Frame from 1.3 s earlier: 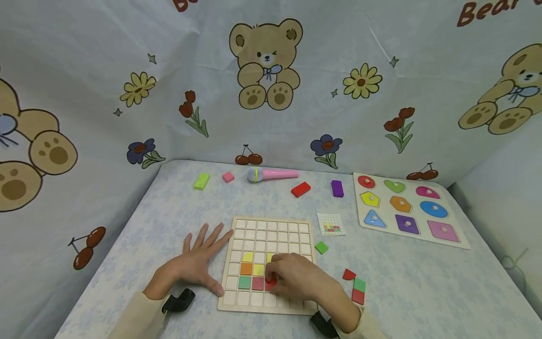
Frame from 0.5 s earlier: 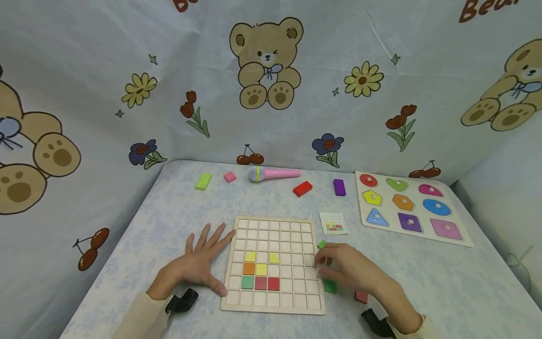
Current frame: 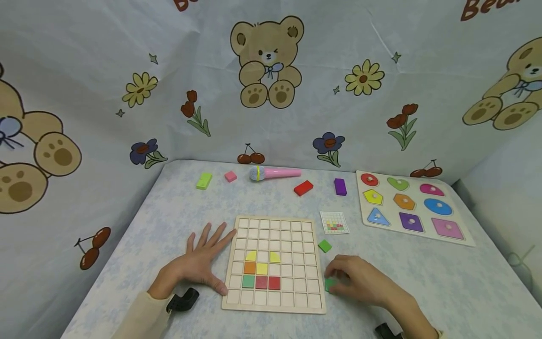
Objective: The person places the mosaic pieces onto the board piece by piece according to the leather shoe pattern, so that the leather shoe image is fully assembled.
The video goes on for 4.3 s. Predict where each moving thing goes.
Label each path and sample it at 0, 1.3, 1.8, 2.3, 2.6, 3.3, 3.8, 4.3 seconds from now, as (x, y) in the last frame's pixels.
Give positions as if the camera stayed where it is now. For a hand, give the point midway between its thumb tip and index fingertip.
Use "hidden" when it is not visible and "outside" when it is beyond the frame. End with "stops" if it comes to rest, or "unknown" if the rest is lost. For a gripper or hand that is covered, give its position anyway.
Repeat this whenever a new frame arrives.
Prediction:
teal green square mosaic tile: (330, 283) (296, 278) (287, 284) stops
bright green square mosaic tile: (324, 246) (324, 246) (324, 246) (324, 246) (325, 246) (325, 247) (328, 250) (314, 265)
right hand: (330, 287) (300, 283) (290, 290) (296, 283) (315, 262) (327, 252) (330, 254) (316, 270)

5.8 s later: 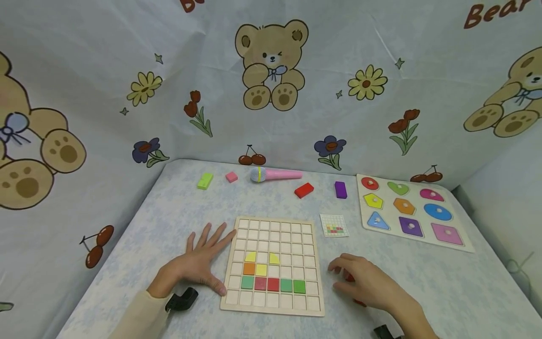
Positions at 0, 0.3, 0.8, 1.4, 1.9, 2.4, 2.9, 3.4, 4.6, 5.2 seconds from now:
teal green square mosaic tile: (363, 285) (363, 285) (362, 284) (361, 284) (363, 280) (343, 269) (301, 265) (277, 269) stops
right hand: (333, 283) (348, 285) (361, 289) (365, 289) (365, 287) (346, 275) (305, 271) (280, 273) (327, 288) (359, 304)

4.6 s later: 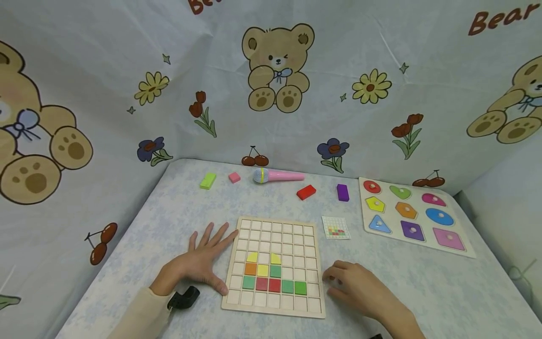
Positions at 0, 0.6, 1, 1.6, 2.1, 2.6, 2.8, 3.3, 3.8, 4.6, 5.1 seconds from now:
red square mosaic tile: hidden (362, 302) (363, 303) (349, 290) (328, 277) (307, 270) (299, 270) (289, 274) stops
right hand: (328, 290) (360, 306) (364, 309) (349, 297) (329, 283) (307, 276) (300, 275) (291, 278) (291, 279) (346, 282) (351, 282)

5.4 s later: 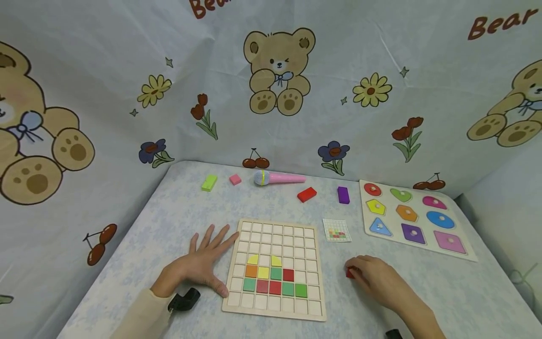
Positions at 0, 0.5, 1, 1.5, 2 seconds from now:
red quarter-circle mosaic tile: (350, 273) (326, 268) (302, 271) (301, 274) (301, 277)
right hand: (350, 275) (326, 269) (303, 272) (301, 275) (301, 277)

